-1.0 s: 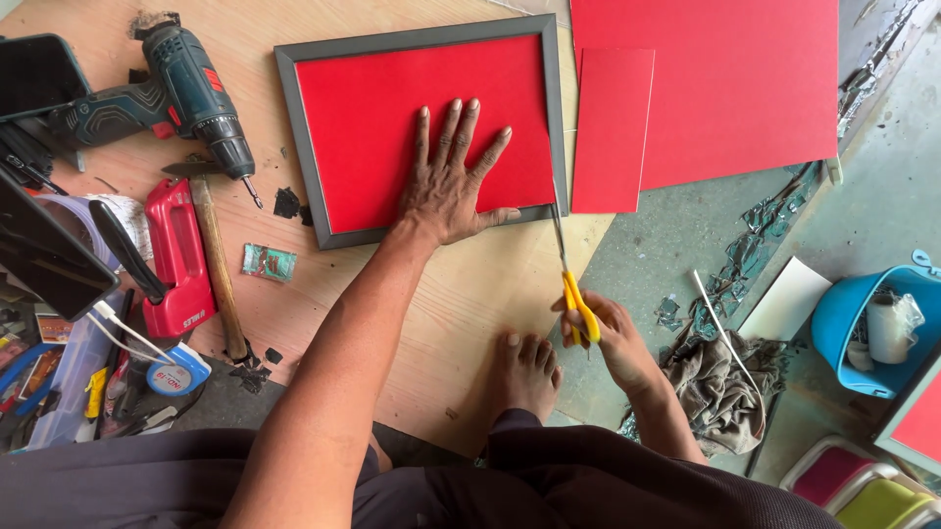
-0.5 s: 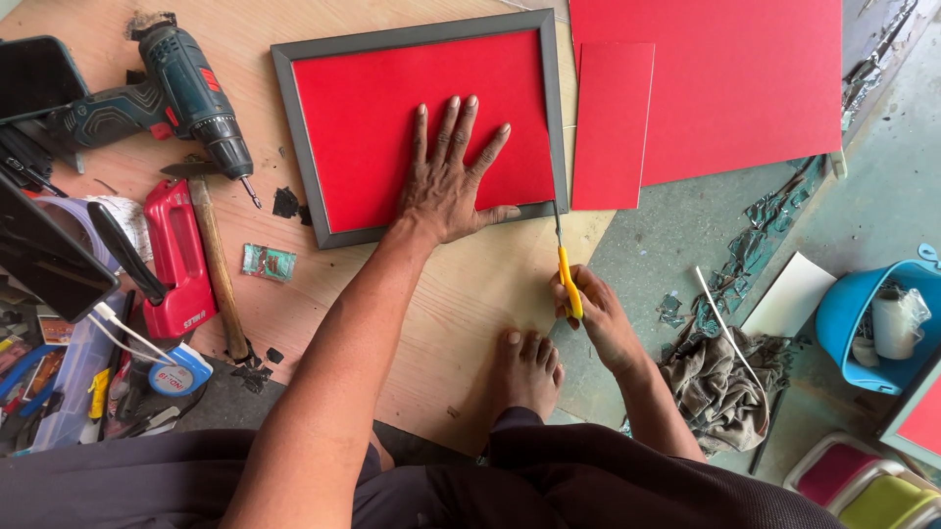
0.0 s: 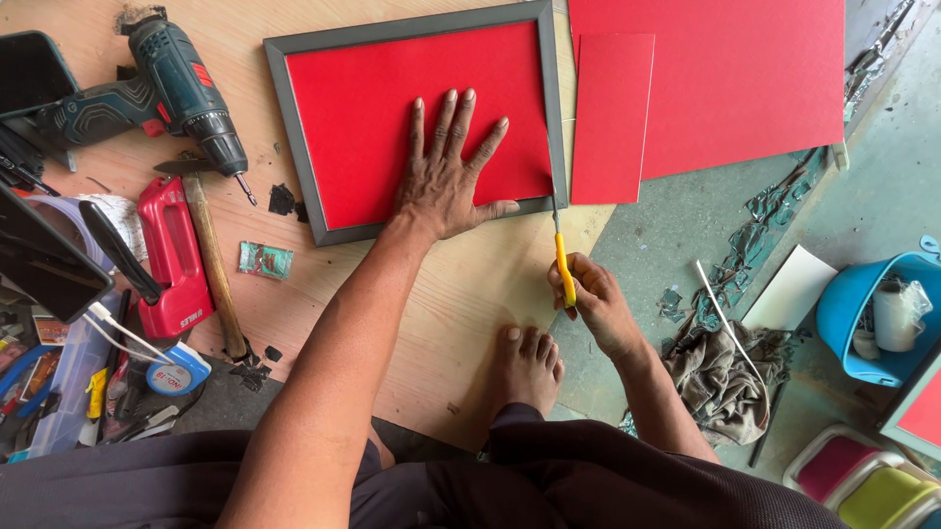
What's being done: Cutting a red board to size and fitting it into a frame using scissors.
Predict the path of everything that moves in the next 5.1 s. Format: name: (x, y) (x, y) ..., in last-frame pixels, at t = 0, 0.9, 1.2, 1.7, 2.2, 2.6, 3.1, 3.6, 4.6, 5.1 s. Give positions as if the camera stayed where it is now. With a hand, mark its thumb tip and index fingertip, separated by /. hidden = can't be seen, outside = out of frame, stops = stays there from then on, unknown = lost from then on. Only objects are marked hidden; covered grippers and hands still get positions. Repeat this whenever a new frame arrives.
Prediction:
yellow-handled scissors: (560, 253) (557, 225) (557, 227) (664, 258) (685, 257) stops
gray frame with red board insert: (418, 121) (418, 121) (418, 121) (418, 121) (418, 121) (418, 121) (418, 121) (418, 121) (337, 88) (403, 89)
large red board sheet: (716, 76) (716, 76) (716, 76) (716, 76) (716, 76) (716, 76) (716, 76) (716, 76) (741, 73) (483, 164)
small red board offcut: (612, 119) (612, 119) (612, 119) (612, 119) (612, 119) (612, 119) (612, 119) (714, 115) (795, 135) (510, 223)
thin red board sliver: hidden (579, 173) (579, 173) (579, 173) (579, 173) (594, 183) (585, 157) (580, 145) stops
left hand: (519, 213)/(505, 117) (517, 211)/(505, 119) (516, 212)/(504, 120) (518, 213)/(506, 117) (509, 198)/(506, 120) (504, 197)/(500, 121) (511, 198)/(504, 124) (559, 205)/(571, 141) (198, 102)/(166, 100) (310, 184)/(291, 180)
right hand: (558, 274)/(552, 280) (555, 256)/(548, 260) (552, 258)/(545, 260) (645, 266)/(641, 266) (628, 245)/(648, 225) (599, 172)/(592, 178) (581, 182)/(662, 162) (729, 155)/(765, 137) (792, 180)/(809, 191) (517, 259)/(525, 265)

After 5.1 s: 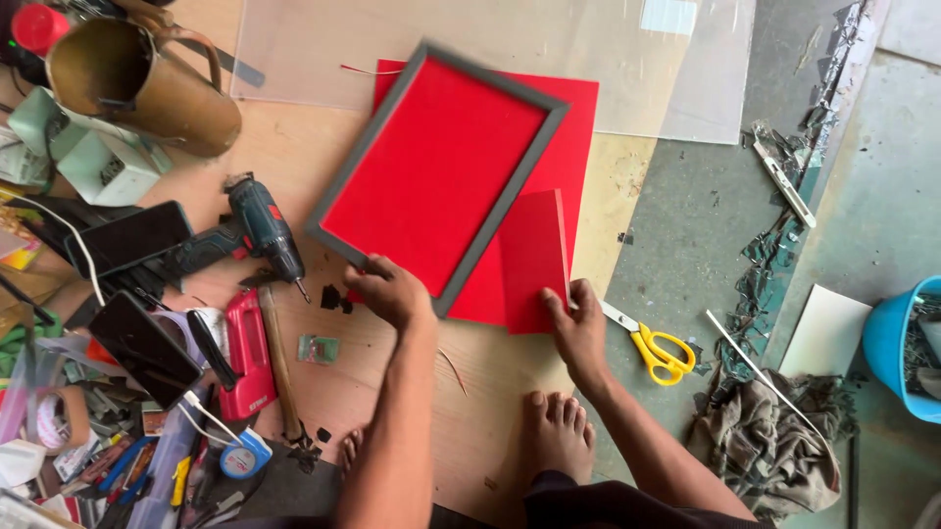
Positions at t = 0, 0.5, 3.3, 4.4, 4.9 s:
gray frame with red board insert: (437, 176) (476, 192) (542, 154) (534, 100) (532, 106)
large red board sheet: (485, 198) (537, 108) stops
small red board offcut: (534, 260) (626, 326) (903, 288) (695, 219) (695, 219)
clear plastic sheet: (493, 44) (493, 44) (493, 44) outside hidden
left hand: (371, 252)/(357, 253) (455, 286)/(430, 292) (602, 421)/(554, 400) (457, 141)/(435, 133) (462, 152)/(440, 147)
right hand: (547, 292)/(557, 297) (625, 369)/(656, 365) outside outside/(833, 16) unknown

